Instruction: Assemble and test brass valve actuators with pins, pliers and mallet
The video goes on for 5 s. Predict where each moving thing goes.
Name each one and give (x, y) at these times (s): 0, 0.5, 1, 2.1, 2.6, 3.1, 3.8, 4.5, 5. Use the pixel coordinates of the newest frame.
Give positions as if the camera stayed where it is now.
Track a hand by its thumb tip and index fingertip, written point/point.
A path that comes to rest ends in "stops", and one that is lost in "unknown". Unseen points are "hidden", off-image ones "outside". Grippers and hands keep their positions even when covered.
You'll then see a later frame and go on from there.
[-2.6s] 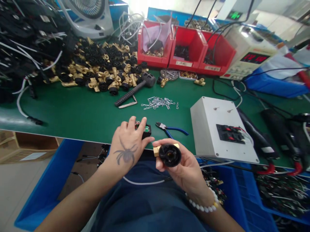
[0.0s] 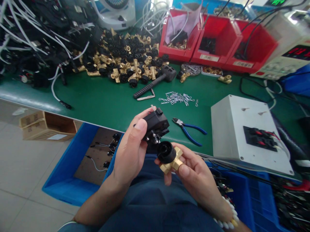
brass valve body with black collar: (170, 158) (169, 157) (169, 157) (164, 148) (163, 135) (169, 140) (181, 147) (163, 133) (167, 137)
black actuator with white cable: (155, 125) (156, 126) (158, 127) (156, 126) (155, 114) (158, 117) (169, 125) (155, 119) (160, 123)
right hand: (177, 165)/(165, 146) (176, 164)/(165, 145) (177, 162)/(163, 145) (163, 150)/(160, 135) (170, 131)/(161, 126) (190, 121)/(174, 116) (197, 107)/(175, 110) (167, 97)/(162, 95) (162, 98)/(160, 100)

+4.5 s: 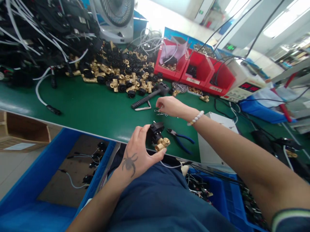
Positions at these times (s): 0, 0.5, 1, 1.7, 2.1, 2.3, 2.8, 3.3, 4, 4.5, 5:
brass valve body with black collar: (162, 143) (165, 146) (167, 148) (167, 148) (167, 148) (166, 147) (170, 157) (180, 173) (175, 170) (162, 144) (166, 146)
black actuator with white cable: (155, 130) (160, 133) (163, 134) (163, 135) (162, 135) (160, 135) (164, 140) (170, 149) (167, 148) (158, 133) (163, 133)
blue-handled pliers: (179, 139) (179, 139) (179, 139) (179, 139) (179, 139) (179, 139) (179, 139) hidden hidden (177, 139) (238, 125)
small metal retaining pin: hidden hidden hidden hidden hidden hidden (177, 129) (180, 156) (171, 158) hidden hidden
left hand: (161, 146)/(152, 127) (164, 150)/(156, 127) (165, 152)/(160, 128) (166, 153)/(161, 128) (166, 152)/(160, 128) (166, 152)/(159, 128) (170, 161)/(161, 130) (180, 177)/(172, 137) (173, 172)/(170, 137) (163, 150)/(157, 125) (167, 152)/(163, 126)

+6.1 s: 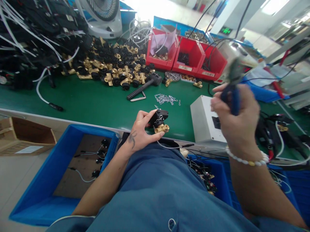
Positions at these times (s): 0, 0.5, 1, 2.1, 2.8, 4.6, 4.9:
blue-handled pliers: (232, 90) (260, 90) (182, 117) hidden (254, 83) hidden (215, 95)
right hand: (205, 102)/(207, 96) (219, 102)/(224, 95) (188, 115)/(181, 110) unknown

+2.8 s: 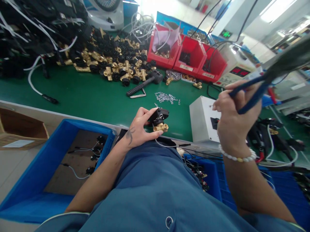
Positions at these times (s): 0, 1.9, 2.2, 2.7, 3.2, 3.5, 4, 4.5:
blue-handled pliers: (259, 86) hidden (218, 96) (206, 110) (212, 98) (169, 122) (170, 121) (225, 102)
left hand: (161, 132)/(159, 110) (162, 132)/(160, 110) (161, 133)/(160, 110) (162, 133)/(160, 110) (163, 133)/(161, 110) (165, 135)/(166, 114) (164, 135)/(164, 111) (162, 133)/(162, 110)

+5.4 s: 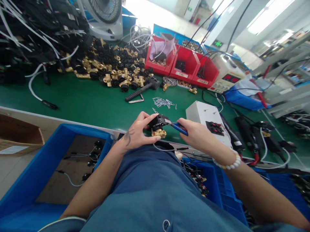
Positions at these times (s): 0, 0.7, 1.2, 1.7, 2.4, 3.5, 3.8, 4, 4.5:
blue-handled pliers: (176, 126) (180, 120) (191, 113) (246, 107) (240, 105) (175, 125) (242, 100) (191, 113) hidden
right hand: (183, 126)/(181, 121) (191, 117)/(189, 112) (190, 117)/(191, 113) (202, 111)/(201, 105) (203, 109)/(195, 105) (191, 117)/(190, 112) (203, 107)/(197, 105) (190, 117)/(188, 114) unknown

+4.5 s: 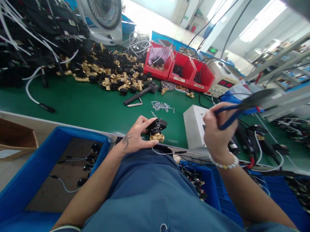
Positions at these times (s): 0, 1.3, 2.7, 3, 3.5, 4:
brass valve body with black collar: (157, 137) (156, 136) (151, 131) (151, 131) (156, 134) (155, 134)
black actuator with white cable: (157, 126) (155, 125) (147, 120) (147, 121) (153, 124) (151, 124)
blue-handled pliers: hidden (180, 124) (170, 130) stops
black mallet: (143, 92) (143, 92) (144, 90) (179, 74) (210, 108) (177, 124)
left hand: (157, 142)/(159, 119) (157, 140)/(156, 118) (151, 135)/(147, 114) (152, 134)/(146, 114) (156, 138)/(154, 116) (156, 138)/(154, 117)

